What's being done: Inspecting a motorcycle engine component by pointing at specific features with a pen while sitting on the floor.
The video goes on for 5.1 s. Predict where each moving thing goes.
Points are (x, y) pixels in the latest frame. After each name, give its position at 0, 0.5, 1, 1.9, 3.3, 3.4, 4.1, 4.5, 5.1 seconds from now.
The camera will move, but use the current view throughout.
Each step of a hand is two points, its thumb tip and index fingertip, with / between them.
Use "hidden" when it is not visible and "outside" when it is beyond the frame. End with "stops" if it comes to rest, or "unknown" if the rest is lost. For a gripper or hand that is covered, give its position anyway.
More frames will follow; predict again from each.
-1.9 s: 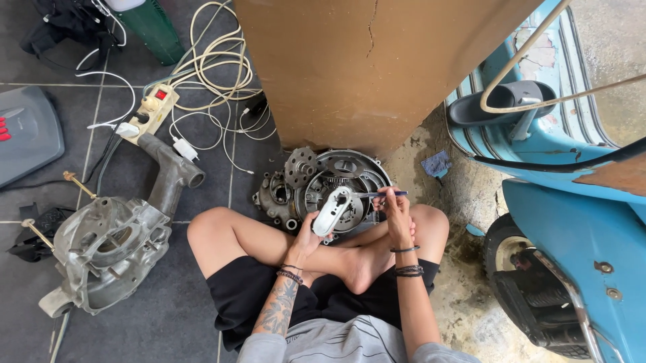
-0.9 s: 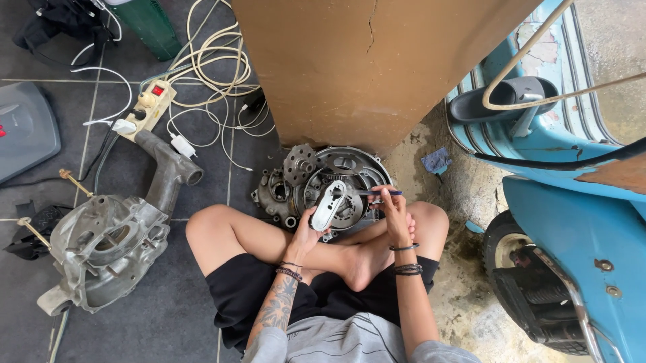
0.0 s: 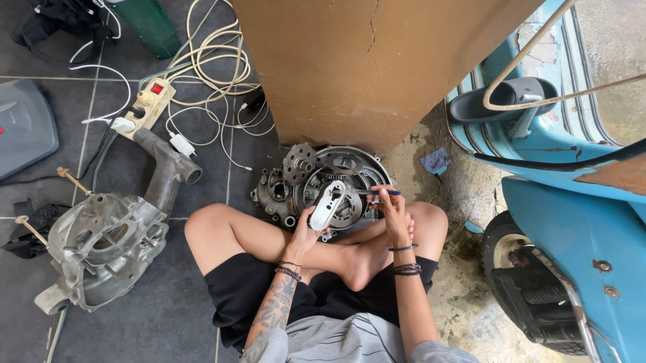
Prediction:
blue pen-like tool: (372, 193) (376, 191) (377, 189) (383, 190) (364, 201) (362, 201) (369, 196) (362, 200) (361, 200)
right hand: (383, 187)/(372, 188) (385, 186)/(375, 188) (387, 184)/(376, 187) (400, 180)/(387, 186) (376, 190)/(364, 194) (372, 190)/(362, 193) (377, 189)/(369, 191) (372, 189)/(364, 193) (368, 191)/(361, 192)

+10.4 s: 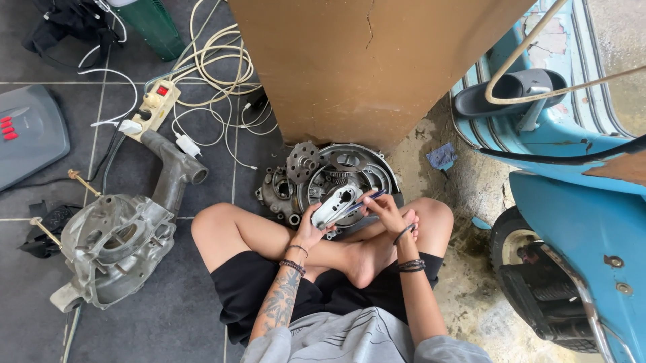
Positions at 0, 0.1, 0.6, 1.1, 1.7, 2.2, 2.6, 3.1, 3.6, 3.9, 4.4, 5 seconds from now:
blue pen-like tool: (360, 204) (366, 201) (370, 200) (373, 196) (370, 198) (380, 193) (383, 188) stops
left hand: (319, 200)/(327, 211) (320, 201)/(329, 212) (323, 200)/(332, 211) (322, 200)/(330, 212) (326, 202)/(335, 212) (326, 202)/(335, 211) (327, 205)/(337, 201) (325, 203)/(336, 208) stops
right hand: (367, 196)/(362, 199) (372, 192)/(367, 196) (373, 195)/(369, 195) (377, 192)/(371, 192) (374, 194)/(367, 194) (390, 187)/(381, 189) (395, 182)/(386, 184) (394, 183)/(386, 185) (393, 183)/(386, 184) (396, 182)/(389, 183) stops

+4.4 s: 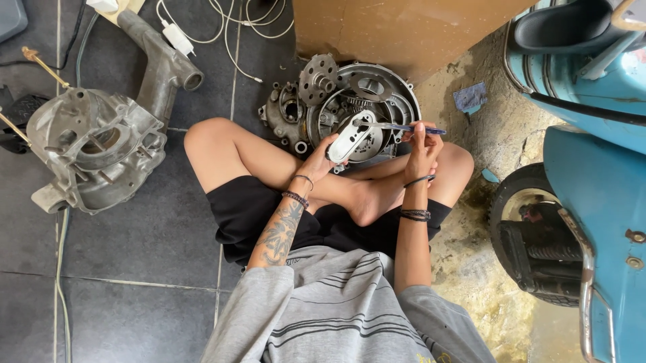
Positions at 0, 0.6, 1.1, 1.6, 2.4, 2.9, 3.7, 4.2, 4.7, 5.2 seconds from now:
blue pen-like tool: (406, 128) (406, 126) (403, 126) (406, 127) (406, 128) (402, 126) (405, 123) (410, 121) (399, 128) (382, 142)
left hand: (337, 131)/(345, 143) (336, 131)/(343, 141) (335, 131)/(343, 141) (338, 132)/(344, 143) (337, 132)/(345, 143) (334, 130)/(343, 143) (340, 140)/(347, 126) (339, 138)/(342, 119) (332, 135)/(336, 119) (335, 134)/(341, 122)
right hand: (422, 123)/(412, 124) (424, 120)/(414, 122) (419, 120)/(410, 122) (423, 120)/(413, 123) (425, 120)/(415, 123) (420, 120)/(410, 122) (427, 118)/(414, 121) (430, 117)/(418, 119) (414, 119)/(404, 124) (397, 128)/(389, 133)

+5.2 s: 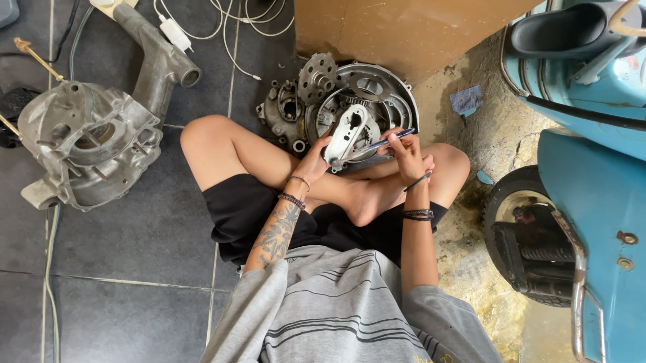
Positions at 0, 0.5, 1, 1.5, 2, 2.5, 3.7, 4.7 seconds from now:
blue pen-like tool: (381, 144) (394, 130) (394, 134) (399, 129) (410, 126) (402, 132) (389, 137) (375, 150)
left hand: (334, 136)/(340, 124) (334, 137)/(339, 127) (330, 136)/(334, 127) (330, 134)/(336, 125) (337, 142)/(341, 125) (325, 120)/(322, 110) (331, 126)/(340, 125) (332, 121)/(338, 104)
right hand: (395, 130)/(387, 135) (408, 125)/(397, 125) (398, 126)/(389, 132) (406, 123)/(397, 126) (426, 125)/(418, 123) (421, 128)/(411, 127) (401, 129)/(393, 131) (384, 139)/(378, 142)

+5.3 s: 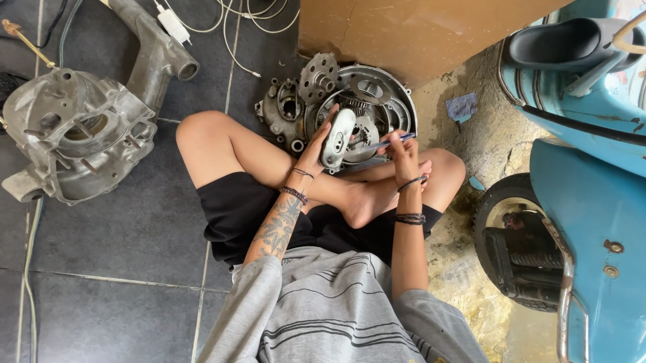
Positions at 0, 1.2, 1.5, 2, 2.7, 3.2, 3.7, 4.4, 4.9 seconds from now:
oval silver metal engine cover: (338, 138) (340, 142) (341, 145) (340, 146) (335, 150) stops
blue pen-like tool: (384, 143) (392, 133) (394, 134) (394, 131) (377, 139) (392, 131) stops
left hand: (329, 122)/(336, 104) (334, 123)/(344, 107) (337, 125)/(347, 109) (339, 126)/(350, 112) (332, 131)/(342, 115) stops
right hand: (395, 133)/(385, 138) (410, 121)/(402, 125) (410, 123)/(405, 126) (410, 122)/(401, 125) (391, 128)/(387, 127) (404, 123)/(397, 124) stops

